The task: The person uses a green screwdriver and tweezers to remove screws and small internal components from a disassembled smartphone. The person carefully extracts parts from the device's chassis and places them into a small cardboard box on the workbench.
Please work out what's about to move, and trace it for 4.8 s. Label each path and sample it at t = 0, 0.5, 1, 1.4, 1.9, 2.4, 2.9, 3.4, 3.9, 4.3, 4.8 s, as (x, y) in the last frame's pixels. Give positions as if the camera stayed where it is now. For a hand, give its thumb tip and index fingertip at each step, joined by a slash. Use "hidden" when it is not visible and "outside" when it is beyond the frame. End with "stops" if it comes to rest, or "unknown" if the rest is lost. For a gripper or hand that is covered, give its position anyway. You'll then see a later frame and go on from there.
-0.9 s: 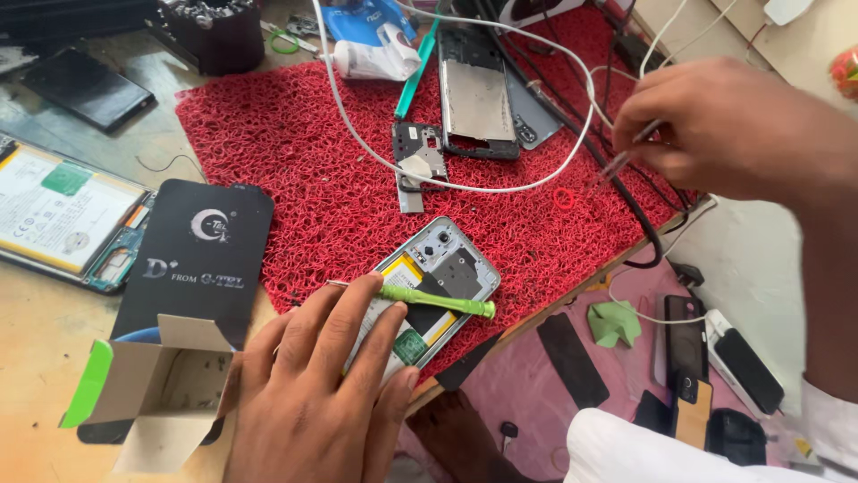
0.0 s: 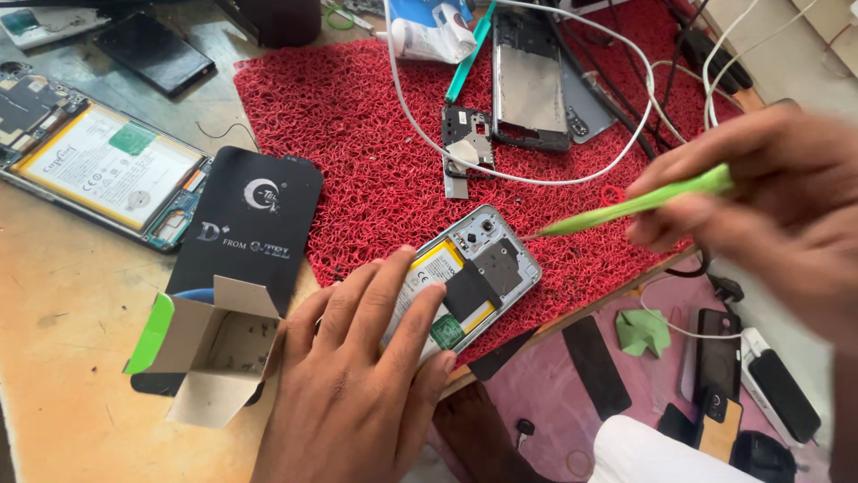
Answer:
green screwdriver: (633, 205) (613, 234) (610, 242) (610, 252) (589, 261) (607, 258) (608, 254) (607, 254) (602, 250) stops
metal tweezers: hidden hidden (618, 206) (626, 210) (599, 213) (611, 219) (608, 217) (607, 218) (598, 231) stops
right hand: (675, 204)/(662, 181) (650, 225)/(635, 199) (618, 233)/(633, 229) (596, 243)/(642, 263) (587, 266)/(606, 261) (595, 256)/(623, 256) (599, 252)/(631, 251) (594, 253)/(623, 251) (592, 255)/(612, 242) (589, 250)/(584, 222) (596, 260)/(587, 219)

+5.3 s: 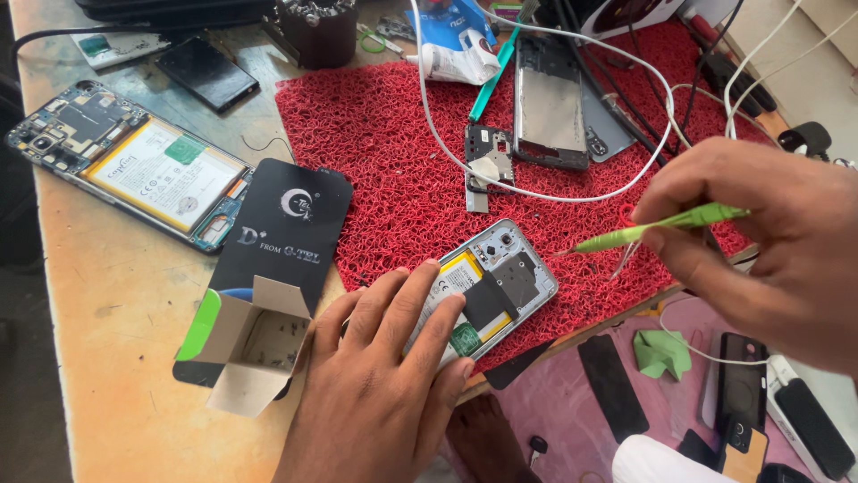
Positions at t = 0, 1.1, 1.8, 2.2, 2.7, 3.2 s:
green screwdriver: (654, 229) (624, 215) stops
metal tweezers: (627, 255) (740, 234) (653, 284) (654, 285) stops
right hand: (652, 241)/(645, 223) (700, 256)/(696, 238) (650, 296)/(645, 277) (653, 295)/(646, 278) (652, 296)/(644, 282) (649, 298)/(643, 286)

